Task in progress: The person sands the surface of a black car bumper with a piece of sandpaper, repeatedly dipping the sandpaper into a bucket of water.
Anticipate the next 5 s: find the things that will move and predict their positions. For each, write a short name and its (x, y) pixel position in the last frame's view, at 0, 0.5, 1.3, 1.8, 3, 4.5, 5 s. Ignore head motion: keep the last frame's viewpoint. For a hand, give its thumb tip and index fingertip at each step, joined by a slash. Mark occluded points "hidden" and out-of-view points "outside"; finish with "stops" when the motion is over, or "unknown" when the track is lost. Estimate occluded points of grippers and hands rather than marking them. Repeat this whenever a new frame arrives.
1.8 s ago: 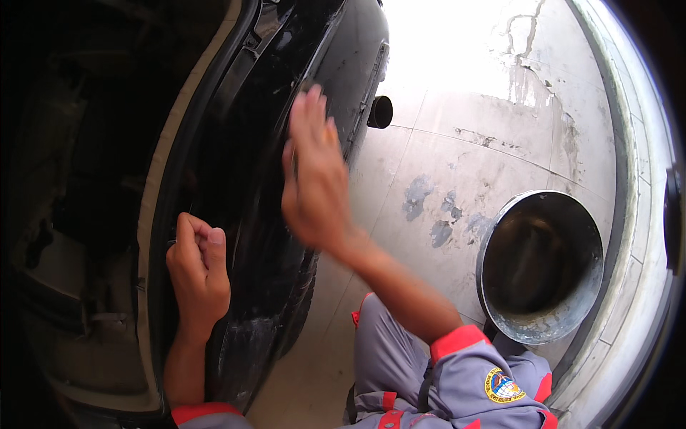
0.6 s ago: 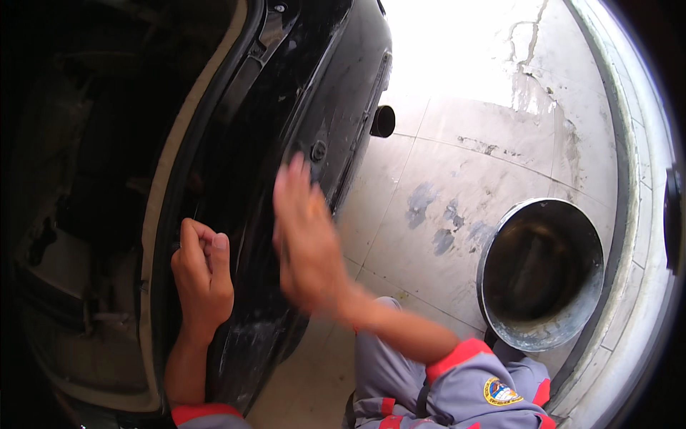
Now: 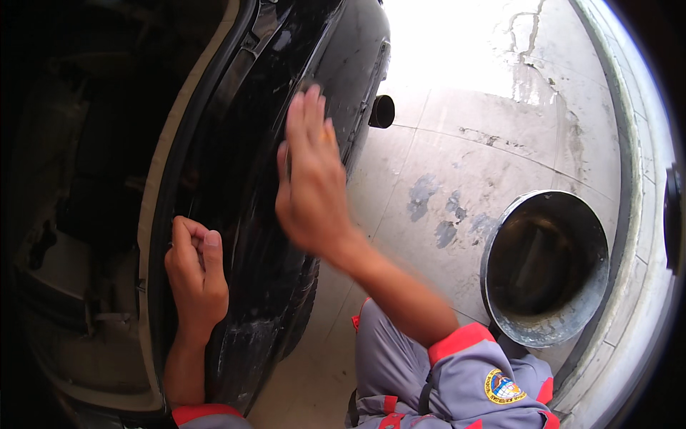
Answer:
folded dark sandpaper: (304, 120) (276, 173) (309, 91) (267, 260) (277, 183) (297, 187) (276, 267)
left hand: (209, 228)/(204, 245) (208, 231)/(201, 247) (210, 230)/(202, 246) (205, 231)/(201, 244) (190, 234)/(193, 248) (186, 233)/(187, 246) (183, 233)/(185, 246)
right hand: (285, 167)/(292, 111) (279, 197)/(279, 139) (285, 135)/(295, 84) (272, 281)/(262, 236) (289, 241)/(276, 200) (289, 255)/(288, 206) (283, 291)/(274, 254)

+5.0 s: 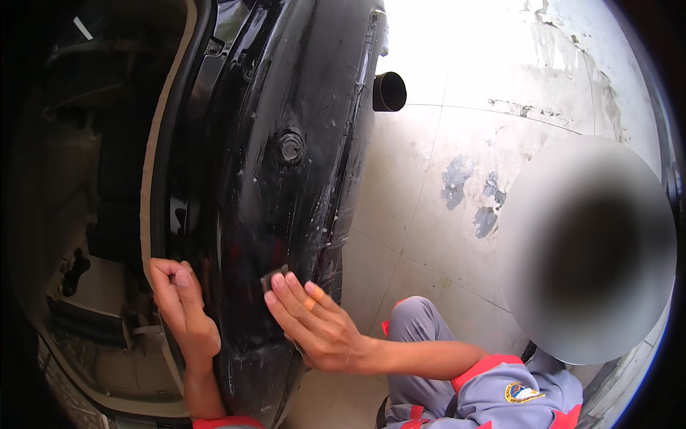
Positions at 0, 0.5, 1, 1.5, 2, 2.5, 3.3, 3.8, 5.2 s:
folded dark sandpaper: (282, 290) (289, 203) (292, 270) (286, 227) (267, 189) (296, 251) (313, 220) (318, 207) (306, 125)
right hand: (293, 313)/(277, 277) (299, 273)/(282, 226) (301, 298)/(285, 256) (300, 279)/(280, 237) (295, 248)/(268, 204) (307, 275)/(293, 235) (307, 269)/(306, 219) (314, 251)/(312, 203) (346, 152)/(298, 126)

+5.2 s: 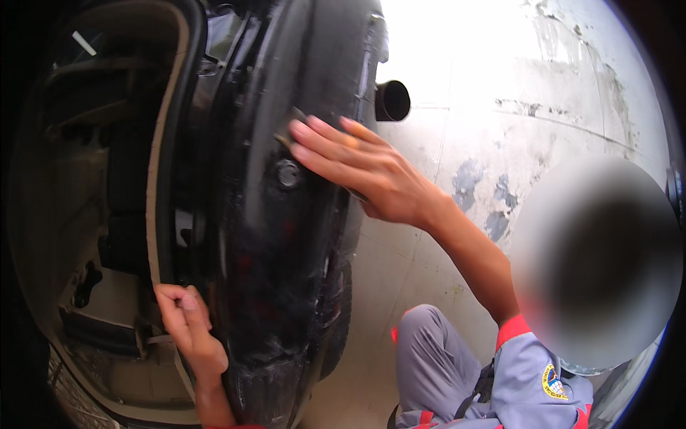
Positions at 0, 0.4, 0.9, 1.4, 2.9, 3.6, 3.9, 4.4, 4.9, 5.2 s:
folded dark sandpaper: (302, 139) (317, 129) (326, 120) (345, 93) (328, 187) (326, 171) (324, 193) (269, 232) (306, 217) (298, 225)
right hand: (348, 165)/(293, 142) (360, 158)/(305, 122) (348, 173)/(320, 125) (348, 146)/(338, 96) (345, 207)/(322, 164) (325, 229)/(317, 180) (328, 250)/(316, 207) (321, 254)/(273, 250) (344, 235)/(309, 228) (338, 239)/(300, 232)

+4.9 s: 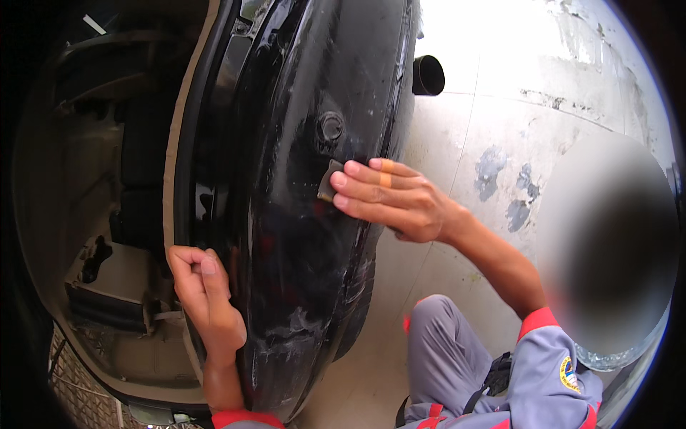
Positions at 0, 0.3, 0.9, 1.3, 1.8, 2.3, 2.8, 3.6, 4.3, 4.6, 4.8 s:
folded dark sandpaper: (339, 186) (331, 193) (294, 310) (301, 242) (426, 290) (610, 246) (613, 216) (634, 194) (388, 347) (386, 374) (361, 348)
left hand: (205, 254)/(210, 262) (198, 257)/(205, 269) (210, 254)/(218, 260) (173, 279)/(210, 254) (172, 270)/(209, 255) (184, 267)/(215, 253) (194, 266)/(221, 249) (220, 271)/(212, 267) (361, 346)/(367, 346) (341, 364)/(347, 365) (279, 365)/(270, 372)
right hand: (375, 205)/(342, 196) (368, 210)/(333, 199) (323, 302)/(299, 298) (330, 265)/(294, 259) (428, 318)/(430, 261) (610, 242)/(600, 236) (598, 222)/(602, 204) (639, 198)/(637, 180) (399, 355)/(418, 323) (372, 379)/(371, 372) (360, 353)/(347, 339)

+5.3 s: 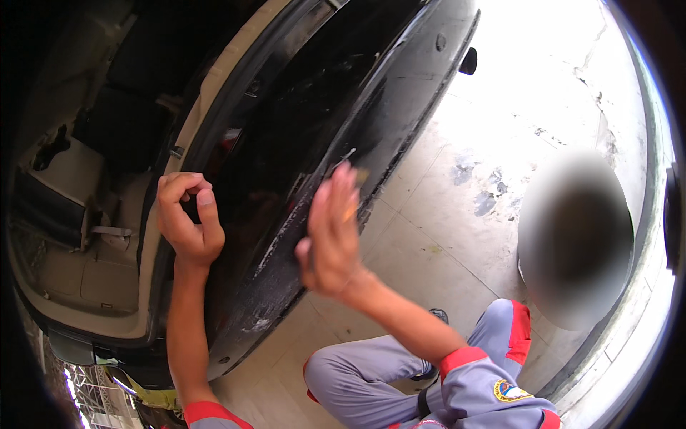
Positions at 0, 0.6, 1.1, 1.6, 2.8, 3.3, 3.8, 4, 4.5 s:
folded dark sandpaper: (343, 198) (316, 239) (378, 114) (307, 238) (401, 117) (334, 198) (325, 188) (318, 205) (326, 209)
left hand: (200, 187)/(195, 174) (213, 175)/(202, 159) (210, 173)/(196, 157) (216, 178)/(201, 164) (204, 172)/(192, 155) (202, 173)/(185, 157) (201, 173)/(187, 156) (204, 170)/(189, 153) (189, 177)/(174, 157)
right hand: (305, 235)/(323, 184) (289, 280)/(289, 235) (334, 163)/(363, 97) (273, 286)/(269, 234) (362, 130)/(388, 79) (315, 250)/(310, 209) (302, 239)/(290, 191) (295, 233)/(288, 194) (304, 256)/(306, 208)

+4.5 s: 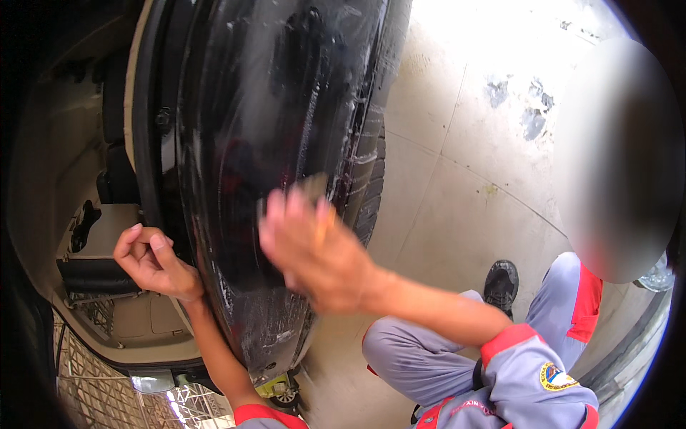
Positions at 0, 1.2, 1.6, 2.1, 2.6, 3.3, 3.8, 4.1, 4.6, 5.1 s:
folded dark sandpaper: (298, 209) (302, 177) (296, 224) (334, 37) (306, 233) hidden hidden hidden hidden hidden
metal water bucket: (627, 193) (627, 193) (627, 193) (627, 193) (627, 193) (627, 193) (646, 179) (644, 216) (637, 226) (637, 226)
left hand: (153, 234)/(134, 223) (152, 231)/(124, 223) (151, 226)/(122, 220) (153, 224)/(123, 219) (153, 226)/(123, 219) (168, 214)/(140, 207) (170, 224)/(142, 222) (180, 231)/(148, 223) (169, 215)/(131, 203) (169, 227)/(137, 212)
right hand: (293, 269)/(264, 224) (288, 249)/(268, 188) (295, 272)/(269, 221) (313, 81)/(314, 5) (298, 282)/(278, 239) (520, 230)/(493, 165) (617, 252)/(611, 232) (608, 281)/(608, 265) (606, 211)/(606, 197) unknown

